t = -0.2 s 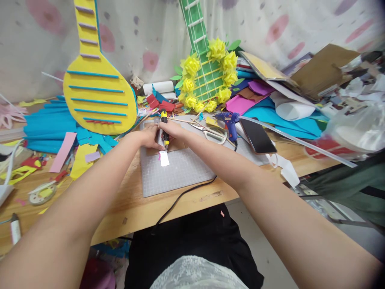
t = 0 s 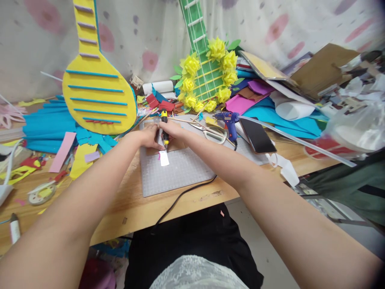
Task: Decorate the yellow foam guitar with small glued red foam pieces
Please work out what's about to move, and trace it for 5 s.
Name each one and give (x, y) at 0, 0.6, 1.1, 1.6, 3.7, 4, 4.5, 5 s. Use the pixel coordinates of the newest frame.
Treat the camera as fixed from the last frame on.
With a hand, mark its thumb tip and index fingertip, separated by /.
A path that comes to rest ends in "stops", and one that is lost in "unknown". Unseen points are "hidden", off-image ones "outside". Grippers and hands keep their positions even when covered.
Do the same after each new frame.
yellow and black utility knife: (165, 128) (162, 124) (165, 111) (169, 99) (159, 102) (157, 98) (163, 96) (170, 94)
metal ruler: (163, 149) (162, 149) (162, 146) (161, 144) (159, 139) stops

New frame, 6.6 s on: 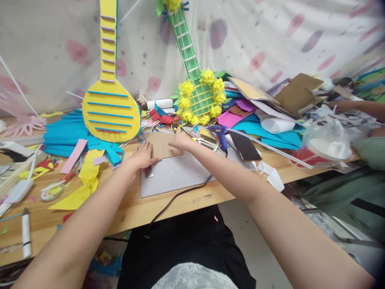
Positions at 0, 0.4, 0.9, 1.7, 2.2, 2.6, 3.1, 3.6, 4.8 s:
longer brown cardboard piece: (155, 146) (154, 139) (156, 132) (135, 136) (138, 136) (148, 141) (152, 139) (155, 142) (169, 156)
shorter brown cardboard piece: (172, 144) (171, 136) (175, 132) (189, 123) (173, 125) (167, 128) stops
left hand: (161, 158)/(151, 143) (159, 152)/(148, 134) (161, 137)/(157, 137) (142, 141)/(138, 139) (143, 141)/(140, 136) (154, 146)/(150, 141) (159, 142)/(155, 138) (161, 146)/(156, 141) (154, 147)/(151, 148)
right hand: (170, 144)/(176, 132) (175, 132)/(172, 130) (176, 129)/(178, 128) (191, 123)/(192, 122) (176, 129)/(174, 126) (180, 129)/(178, 127) (160, 141)/(163, 140) (170, 133)/(170, 135) (182, 136)/(181, 135)

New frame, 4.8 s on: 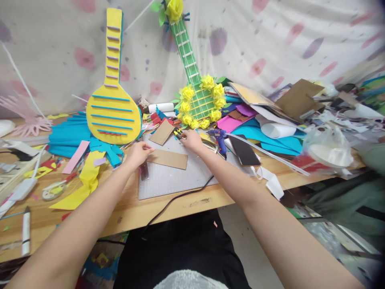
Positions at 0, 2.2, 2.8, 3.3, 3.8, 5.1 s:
metal ruler: (144, 169) (145, 146) (142, 157) (147, 154) (172, 144) (185, 140)
longer brown cardboard piece: (168, 159) (165, 159) (161, 159) (171, 146) (184, 142) (166, 146)
left hand: (154, 150)/(150, 151) (143, 151)/(143, 149) (143, 154)/(144, 148) (147, 155)/(145, 146) (173, 147)/(168, 141) (103, 128)/(100, 127)
right hand: (181, 140)/(180, 138) (171, 166)/(165, 156) (169, 165)/(163, 157) (175, 156)/(173, 144) (184, 135)/(179, 140) (158, 136)/(158, 130)

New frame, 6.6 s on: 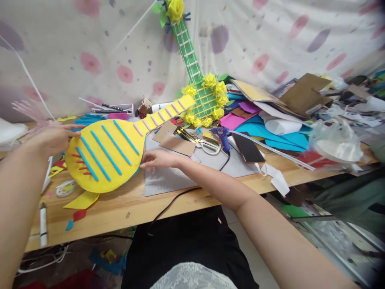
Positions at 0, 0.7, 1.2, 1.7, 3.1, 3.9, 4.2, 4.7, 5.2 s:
yellow foam guitar: (110, 153) (111, 164) (97, 164) (95, 163) (92, 167) (84, 172) (86, 172) (84, 172) (89, 168)
longer brown cardboard piece: (178, 145) (181, 149) (189, 151) (191, 153) (185, 168) (181, 170) stops
left hand: (86, 131)/(89, 127) (121, 133)/(122, 126) (176, 143)/(172, 137) (176, 145)/(178, 130) (181, 156)/(179, 150) (177, 155)/(174, 146) (177, 158)/(174, 150) (174, 159)/(171, 148) (180, 164)/(173, 141)
right hand: (141, 167)/(142, 165) (181, 153)/(184, 144) (193, 146)/(193, 146) (195, 155)/(190, 146) (181, 149)/(184, 149) (179, 159)/(178, 145) (177, 164)/(177, 145) (177, 158)/(173, 142) (178, 157)/(174, 142)

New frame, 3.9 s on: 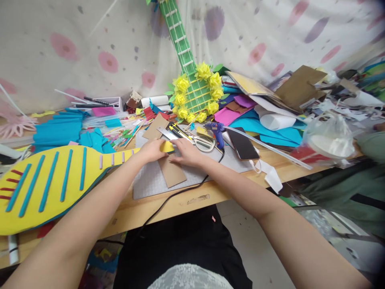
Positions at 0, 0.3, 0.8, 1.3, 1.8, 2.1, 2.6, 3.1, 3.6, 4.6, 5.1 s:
yellow foam guitar: (57, 178) (58, 179) (56, 179) (60, 176) (62, 175) (67, 172) (66, 173) (57, 177) (50, 175) (51, 181) (52, 181)
metal ruler: (169, 135) (169, 135) (169, 135) (169, 135) (169, 135) (169, 135) (169, 135) (169, 135) (169, 135) (169, 135) (160, 132)
longer brown cardboard piece: (172, 170) (172, 170) (171, 170) (171, 169) (166, 166) (165, 164) (166, 163) (169, 166) (166, 163) (163, 143) (157, 143)
shorter brown cardboard piece: (156, 127) (156, 127) (156, 127) (156, 127) (156, 127) (156, 127) (156, 127) (156, 127) (156, 127) (156, 127) (148, 128)
left hand: (168, 154)/(166, 144) (168, 157)/(166, 148) (166, 158)/(163, 146) (171, 163)/(164, 139) (168, 165)/(161, 138) (169, 166)/(163, 141) (168, 157)/(168, 146) (164, 152)/(163, 140) (162, 144)/(162, 129) (165, 166)/(168, 153) (169, 167)/(172, 156)
right hand: (171, 157)/(170, 142) (169, 163)/(168, 143) (169, 157)/(164, 140) (170, 155)/(165, 140) (171, 156)/(167, 141) (173, 157)/(170, 143) (173, 157)/(168, 143) (169, 157)/(176, 148) (166, 167)/(170, 156) (172, 151)/(165, 145) (159, 139)/(156, 136)

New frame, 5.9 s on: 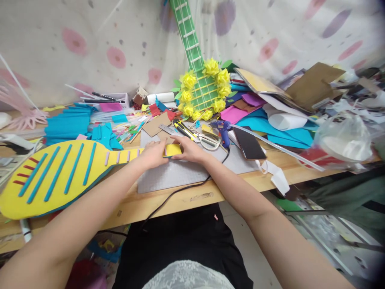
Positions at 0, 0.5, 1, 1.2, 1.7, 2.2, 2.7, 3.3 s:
yellow foam guitar: (62, 170) (64, 171) (59, 172) (58, 174) (45, 172) (46, 173) (50, 171) (54, 172)
metal ruler: (170, 131) (170, 131) (168, 135) (171, 134) (179, 129) stops
longer brown cardboard piece: (164, 137) (164, 137) (164, 137) (164, 137) (164, 137) (172, 144) (172, 139) (166, 135)
left hand: (168, 160)/(166, 140) (177, 164)/(173, 143) (177, 159)/(173, 143) (180, 160)/(174, 145) (166, 162)/(164, 148) (168, 154)/(164, 141) (170, 157)/(168, 145) (171, 161)/(172, 146)
right hand: (172, 159)/(169, 137) (186, 156)/(174, 137) (185, 145)/(177, 140) (183, 142)/(178, 140) (186, 138)/(182, 137) (173, 152)/(174, 142) (176, 147)/(173, 141) (173, 143)/(169, 136)

